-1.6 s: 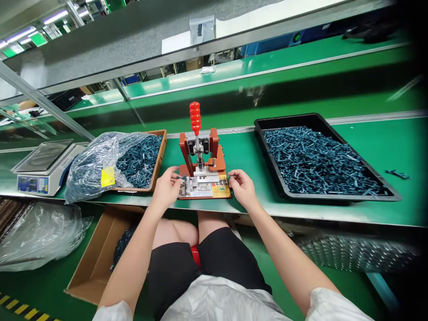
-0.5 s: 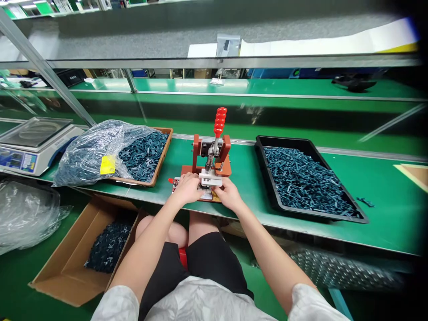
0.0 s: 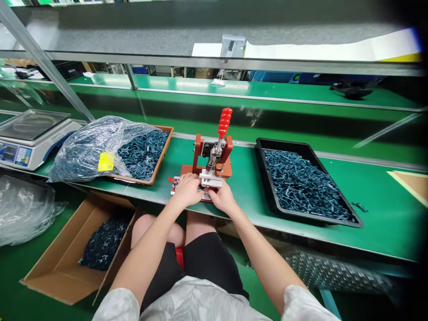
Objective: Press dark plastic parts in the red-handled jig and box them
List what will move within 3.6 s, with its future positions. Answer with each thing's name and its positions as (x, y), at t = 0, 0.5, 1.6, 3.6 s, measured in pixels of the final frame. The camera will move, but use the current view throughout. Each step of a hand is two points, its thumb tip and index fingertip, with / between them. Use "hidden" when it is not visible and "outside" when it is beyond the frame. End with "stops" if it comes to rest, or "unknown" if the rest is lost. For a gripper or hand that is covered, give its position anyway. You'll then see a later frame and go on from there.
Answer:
left hand: (202, 191)/(202, 186) (202, 190)/(203, 187) (164, 171)/(160, 154) (236, 153)/(245, 145)

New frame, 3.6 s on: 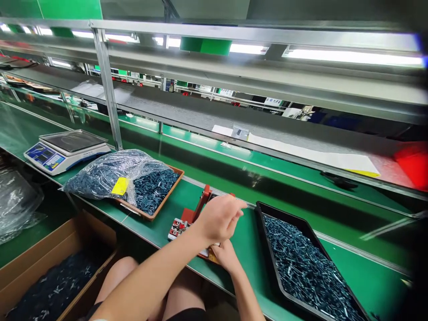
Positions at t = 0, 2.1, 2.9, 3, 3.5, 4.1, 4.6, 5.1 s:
dark plastic part: hidden hidden hidden (155, 193) (154, 190) (191, 219) hidden hidden
dark plastic part: hidden hidden (297, 262) (297, 264) (300, 262) (226, 243) (223, 245) (210, 242)
left hand: (242, 209)/(249, 204) (93, 243)/(92, 236) (160, 200)/(157, 200) (159, 198)/(156, 198) (157, 193)/(157, 190) (187, 217)/(190, 216) (199, 230)/(199, 234) (202, 241)/(201, 234)
right hand: (211, 241)/(205, 237) (281, 261)/(283, 268) (301, 267)/(293, 259) (300, 266)/(292, 260) (301, 262)/(296, 259) (230, 242)/(228, 241) (225, 244)/(226, 245) (213, 239)/(211, 235)

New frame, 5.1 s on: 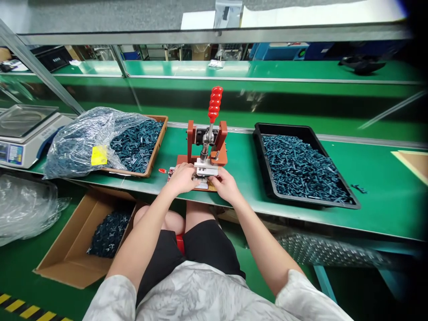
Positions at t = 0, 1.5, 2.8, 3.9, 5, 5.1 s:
left hand: (200, 182)/(198, 176) (187, 156)/(189, 149) (220, 94)/(229, 93) (164, 177)/(161, 173) (140, 172)/(142, 165) (144, 166)/(145, 159)

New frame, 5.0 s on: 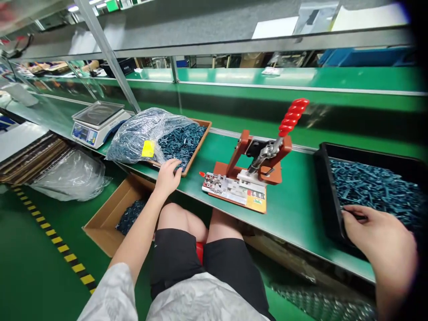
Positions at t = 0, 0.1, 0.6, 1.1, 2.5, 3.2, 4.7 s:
dark plastic part: hidden hidden (378, 208) (354, 197) (260, 194) hidden hidden
left hand: (179, 168)/(181, 163) (183, 163)/(185, 158) (184, 160)/(184, 161) (174, 149)/(173, 147) unknown

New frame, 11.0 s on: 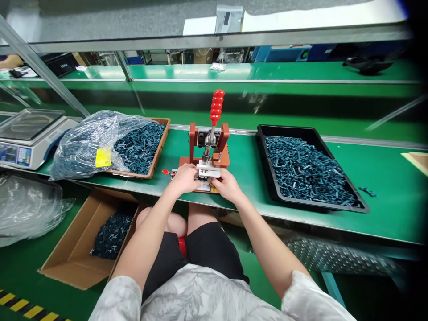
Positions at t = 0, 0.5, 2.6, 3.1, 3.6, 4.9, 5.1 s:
large red press lever: (217, 107) (217, 107) (223, 151) (223, 107) (233, 110) stops
small red toggle clamp handle: (165, 172) (165, 172) (165, 172) (171, 175) (175, 176) (169, 173) (169, 173)
left hand: (202, 183)/(200, 178) (202, 182)/(200, 176) (231, 156)/(227, 151) (216, 109)/(219, 104) (176, 166)/(178, 176) (119, 210)/(121, 208) (139, 177)/(140, 172)

